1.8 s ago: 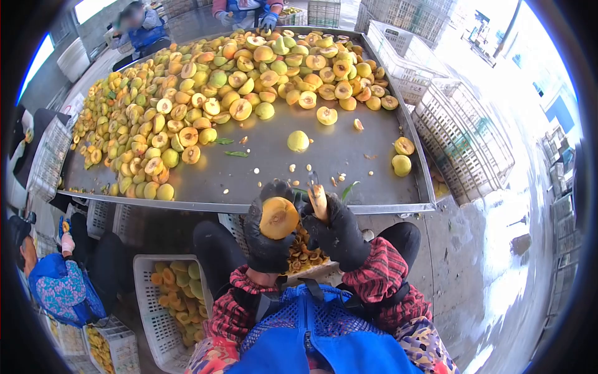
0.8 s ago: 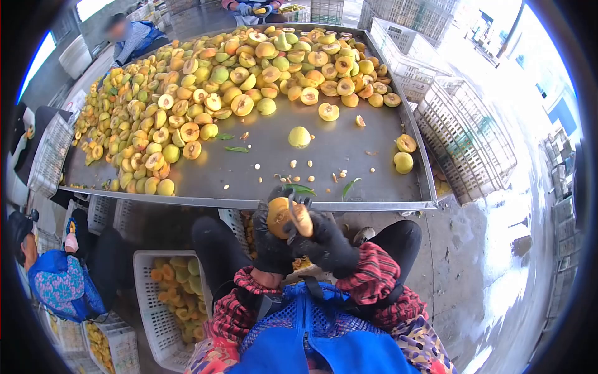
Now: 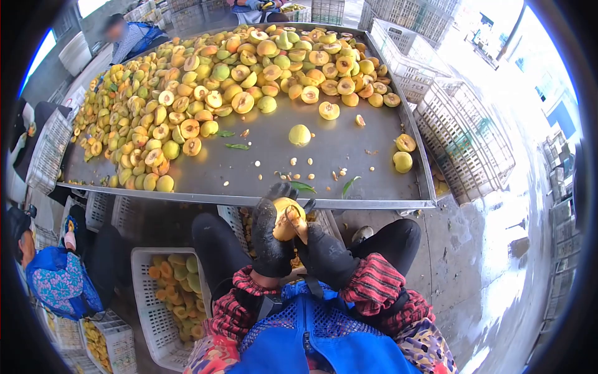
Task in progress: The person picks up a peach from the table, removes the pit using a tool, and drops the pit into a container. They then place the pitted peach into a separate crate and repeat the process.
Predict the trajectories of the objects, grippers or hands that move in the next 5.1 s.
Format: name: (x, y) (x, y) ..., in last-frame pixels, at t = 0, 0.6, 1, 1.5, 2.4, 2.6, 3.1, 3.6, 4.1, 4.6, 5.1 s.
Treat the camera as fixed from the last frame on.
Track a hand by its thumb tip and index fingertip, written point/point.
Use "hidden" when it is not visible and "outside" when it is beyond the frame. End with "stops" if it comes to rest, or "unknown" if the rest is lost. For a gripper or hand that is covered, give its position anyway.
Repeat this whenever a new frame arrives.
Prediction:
orange peach half: (287, 218) (283, 221) (277, 225) (278, 222) (274, 225) (277, 226) (280, 231) (274, 223) (275, 224) stops
wooden-handled pitting knife: (299, 225) (292, 235) (286, 234) (286, 232) (282, 237) (284, 237) (289, 238) (280, 237) (279, 242) (287, 245) (276, 248)
left hand: (268, 207)/(280, 189) (289, 223)/(290, 204) (278, 223)/(278, 210) (275, 210)/(276, 201) (277, 224)/(275, 211) (281, 225)/(280, 213) (282, 229)/(282, 218) (273, 219)/(270, 206) (267, 215)/(271, 207) (270, 218)/(272, 211) (271, 229)/(272, 220)
right hand: (297, 245)/(302, 234) (295, 258)/(298, 247) (287, 258)/(288, 250) (285, 250)/(293, 245) (282, 258)/(285, 251) (286, 257)/(289, 252) (292, 260)/(292, 257) (275, 256)/(282, 253) (274, 261)/(278, 260) (283, 256)/(288, 256) (268, 265)/(271, 268)

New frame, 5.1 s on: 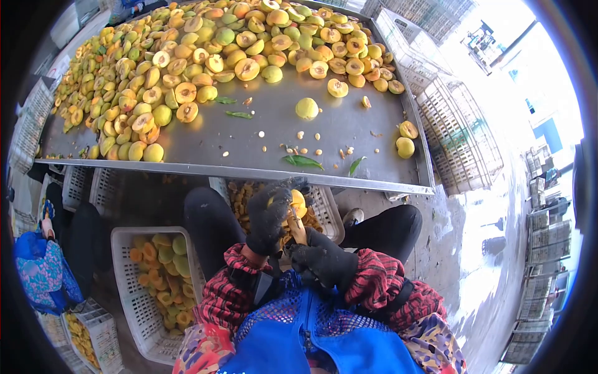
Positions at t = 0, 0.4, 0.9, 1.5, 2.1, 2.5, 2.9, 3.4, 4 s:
orange peach half: (296, 204) (297, 206) (302, 216) (301, 205) (298, 202) (293, 196) (259, 208) hidden hidden
wooden-handled pitting knife: (296, 227) (297, 230) (299, 234) (299, 226) (300, 220) (296, 221) (305, 228) (307, 238) hidden
left hand: (288, 206)/(290, 196) (287, 200)/(292, 193) (301, 218)/(301, 201) (300, 207)/(293, 194) (293, 200)/(291, 187) (281, 189)/(280, 173) (233, 191)/(260, 176) (154, 219)/(149, 210) (325, 107)/(314, 97)
right hand: (288, 247)/(289, 250) (289, 249)/(294, 251) (299, 257)/(300, 250) (292, 242)/(294, 248) (293, 240)/(291, 241) (290, 236)/(291, 232) (303, 245)/(308, 239) (310, 256)/(309, 255) (321, 238)/(323, 234)

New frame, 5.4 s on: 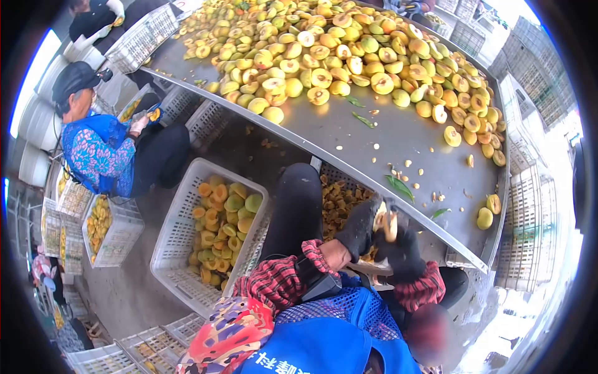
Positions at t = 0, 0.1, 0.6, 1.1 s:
wooden-handled pitting knife: (391, 224) (384, 236) (381, 227) (373, 229)
yellow-green peach half: (380, 217) (373, 206) (364, 216) (360, 219)
left hand: (376, 199)/(388, 205) (377, 193)/(382, 189) (370, 215)/(374, 202) (368, 225)/(369, 215)
right hand: (380, 243)/(378, 230) (375, 255)/(372, 241) (376, 243)/(383, 235) (367, 246)/(377, 239)

